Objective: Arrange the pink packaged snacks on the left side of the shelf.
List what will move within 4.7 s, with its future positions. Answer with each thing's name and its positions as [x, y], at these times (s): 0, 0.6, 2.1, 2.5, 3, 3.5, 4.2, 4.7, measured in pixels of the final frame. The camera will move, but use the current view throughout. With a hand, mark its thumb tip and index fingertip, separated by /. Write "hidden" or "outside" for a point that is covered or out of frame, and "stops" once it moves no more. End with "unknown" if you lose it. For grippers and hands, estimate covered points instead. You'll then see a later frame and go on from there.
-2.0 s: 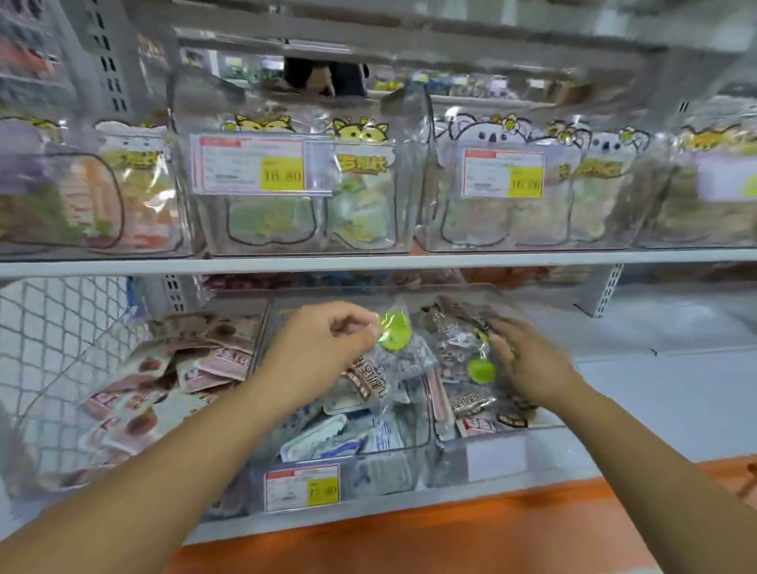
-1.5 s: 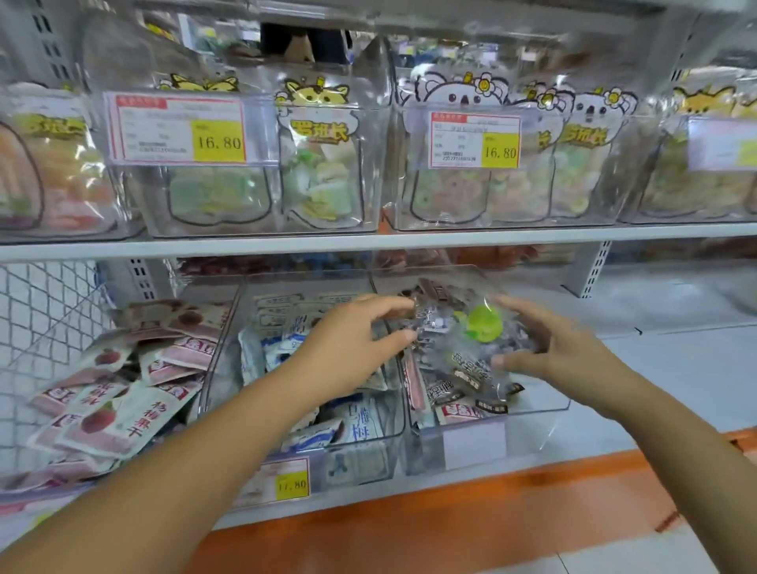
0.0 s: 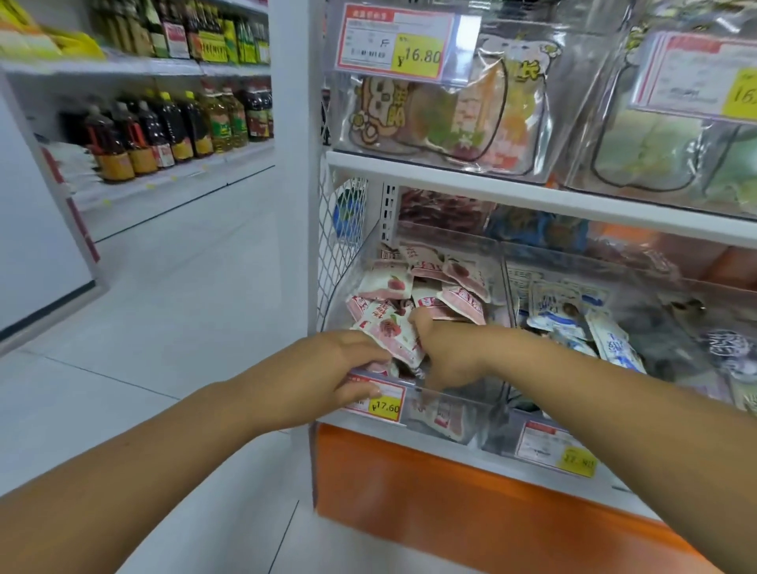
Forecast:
clear snack packet with green label: hidden [368, 305] [312, 277] [331, 289] [523, 288] outside hidden hidden
blue and white snack packet: hidden hidden hidden [419, 259] [576, 326] stops
pink and white snack packet: [389, 330] hidden [431, 340] stops
left hand: [383, 388]/[400, 353] [368, 324]/[365, 279] [315, 293]/[301, 255] [332, 306]/[323, 267] [531, 309]/[508, 267] [614, 330]/[612, 282] [489, 356]/[495, 295] [468, 315]/[456, 298]
right hand: [426, 384]/[409, 315] [412, 268]/[394, 276] [404, 273]/[404, 275] [433, 242]/[437, 247] [634, 313]/[633, 256] outside [527, 348]/[498, 309] [497, 344]/[497, 339]

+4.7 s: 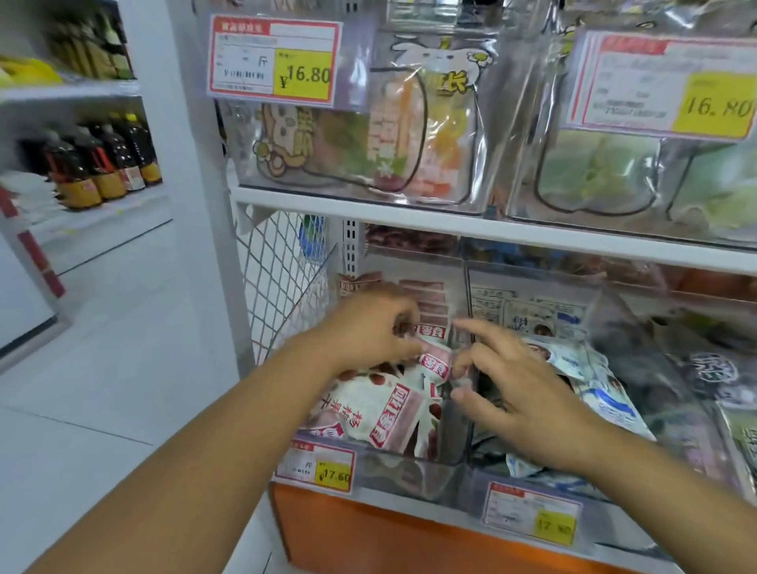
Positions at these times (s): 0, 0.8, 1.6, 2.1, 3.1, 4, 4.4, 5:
pink and white snack packet: [373, 411] [373, 411] [373, 411] [319, 377] [339, 390] stops
pink and white snack packet: hidden [367, 319] [376, 305] [361, 309] hidden hidden hidden hidden
left hand: [429, 349]/[417, 329] [380, 360]/[391, 330] [386, 281]/[373, 283] [298, 446]/[310, 418] [268, 464]/[296, 425] outside [755, 495]/[750, 409] [752, 491]/[734, 384]
right hand: [453, 392]/[456, 381] [452, 390]/[449, 383] [456, 394]/[451, 384] [304, 392]/[288, 383] [358, 373]/[345, 357] outside outside outside/[737, 400]

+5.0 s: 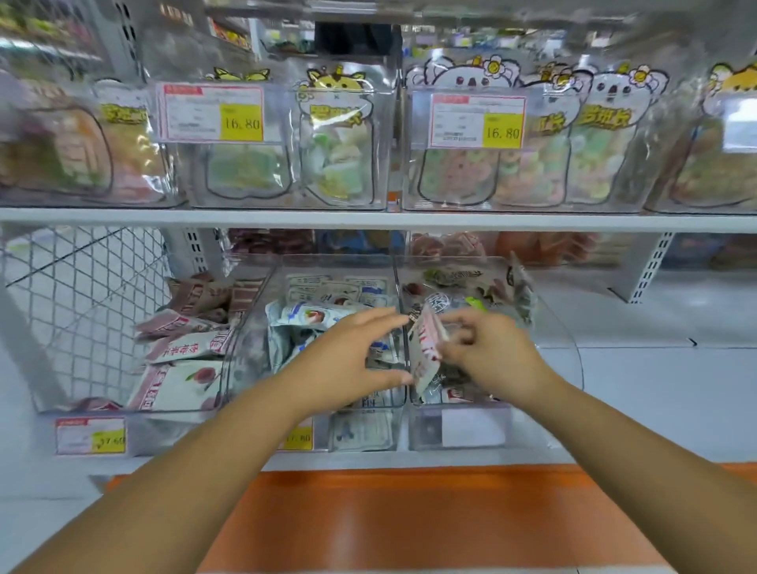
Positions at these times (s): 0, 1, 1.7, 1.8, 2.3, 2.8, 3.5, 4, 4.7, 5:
pink and white snack packet: [426, 348] [172, 324] [183, 375] stops
pink and white snack packet: [457, 395] [457, 395] [457, 395] [457, 395] [458, 392] [442, 361] [305, 319] [177, 318] [131, 365] [131, 365]
left hand: [413, 376]/[415, 309] [185, 329]/[167, 290] [417, 387]/[426, 336] [418, 390]/[426, 339] [417, 392]/[426, 341] [428, 393]/[427, 327] [311, 319]/[311, 294] [189, 331]/[142, 285] [413, 386]/[423, 332] [412, 388]/[425, 333]
right hand: [439, 343]/[428, 321] [409, 335]/[393, 319] [453, 390]/[428, 389] [454, 388]/[421, 395] [442, 394]/[440, 395] [438, 340]/[436, 335] [401, 323]/[398, 312] [438, 356]/[425, 351] [436, 396]/[405, 374] [420, 387]/[405, 369]

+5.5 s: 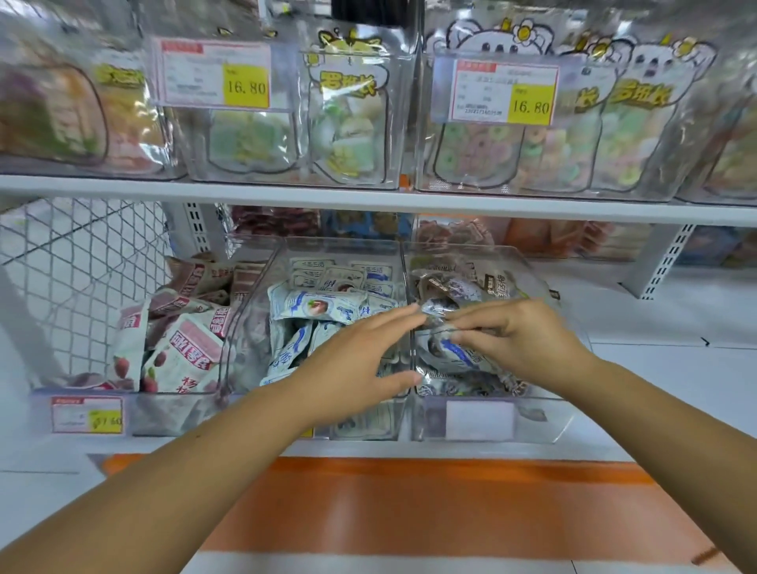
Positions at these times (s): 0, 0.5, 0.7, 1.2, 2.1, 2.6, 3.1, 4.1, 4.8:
blue and white snack packet: [455, 347] [445, 315] [391, 305] [305, 310] stops
pink and white snack packet: hidden hidden hidden hidden hidden [436, 302] [255, 275] [220, 305] [220, 305]
left hand: [426, 377]/[433, 308] [442, 351]/[436, 288] [388, 315]/[391, 287] [422, 323]/[421, 274] [443, 334]/[439, 279] [403, 313]/[414, 297] [247, 268]/[244, 259] [418, 325]/[416, 281] [423, 333]/[421, 282]
right hand: [448, 337]/[441, 327] [466, 268]/[459, 263] [448, 274]/[432, 262] [451, 361]/[441, 315] [480, 278]/[468, 240] [443, 278]/[435, 276] [355, 291]/[349, 253] [425, 282]/[427, 249] [431, 306]/[432, 257]

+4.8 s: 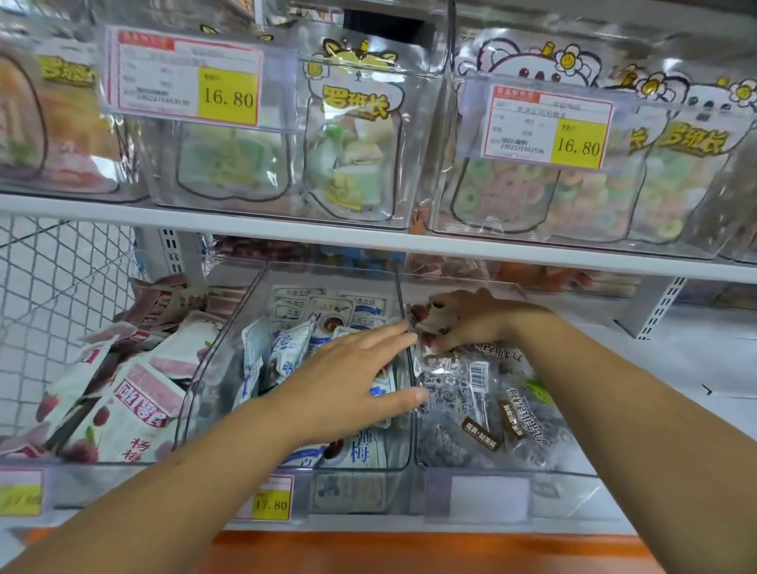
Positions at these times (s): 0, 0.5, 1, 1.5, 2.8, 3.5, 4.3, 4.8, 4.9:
pink and white snack packet: [435, 317] [434, 315] [320, 334] hidden [75, 390] stops
pink and white snack packet: hidden hidden hidden hidden [444, 353] [435, 358] [378, 339] [140, 315] [158, 332]
left hand: [427, 394]/[422, 327] [431, 371]/[412, 298] [301, 323]/[300, 300] [211, 320]/[193, 276] [427, 405]/[418, 337] [425, 405]/[421, 339] [357, 340]/[350, 315] [159, 316]/[87, 271] [176, 319]/[119, 274]
right hand: [430, 349]/[430, 293] [450, 308]/[447, 287] [397, 326]/[400, 294] [443, 310]/[431, 298] [442, 330]/[443, 335] [437, 367]/[420, 341] [428, 312]/[432, 309] [443, 312]/[438, 298] [449, 317]/[440, 304]

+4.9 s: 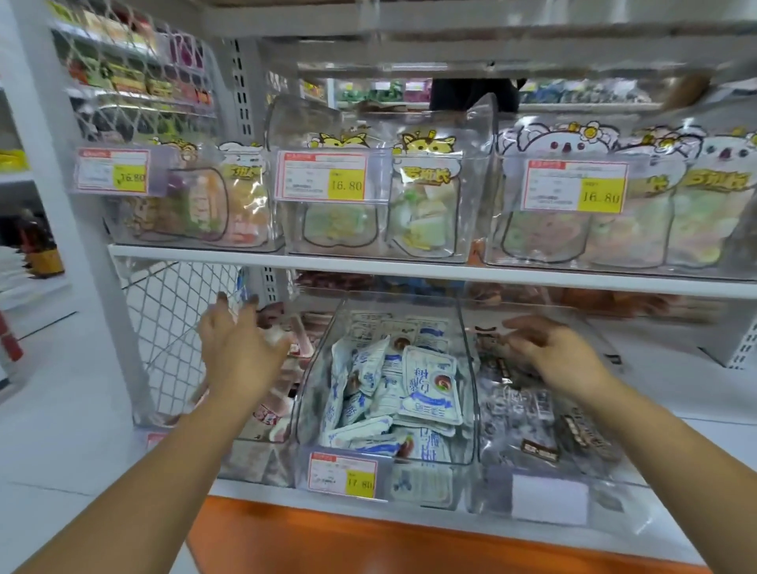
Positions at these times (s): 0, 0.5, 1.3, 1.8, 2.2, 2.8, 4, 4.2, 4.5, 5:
blue and white snack packet: hidden hidden [498, 346] [435, 352] [414, 343] [414, 343] hidden hidden hidden hidden
blue and white snack packet: hidden hidden hidden hidden hidden hidden [429, 342] [406, 362] [388, 371] [388, 371]
left hand: [288, 336]/[251, 302] [489, 401]/[485, 351] [494, 373]/[463, 325] [460, 365]/[450, 311] [504, 414]/[493, 346] [497, 413]/[489, 347] [435, 348]/[422, 323] [432, 378]/[413, 315] [497, 436]/[491, 364] [496, 441]/[496, 369]
right hand: [509, 337]/[501, 325] [471, 360]/[468, 351] [534, 304]/[523, 314] [525, 386]/[513, 370] [488, 368]/[478, 366] [479, 386]/[462, 365] [513, 322]/[509, 318] [535, 388]/[523, 385] [489, 446]/[472, 371] [487, 367]/[493, 303]

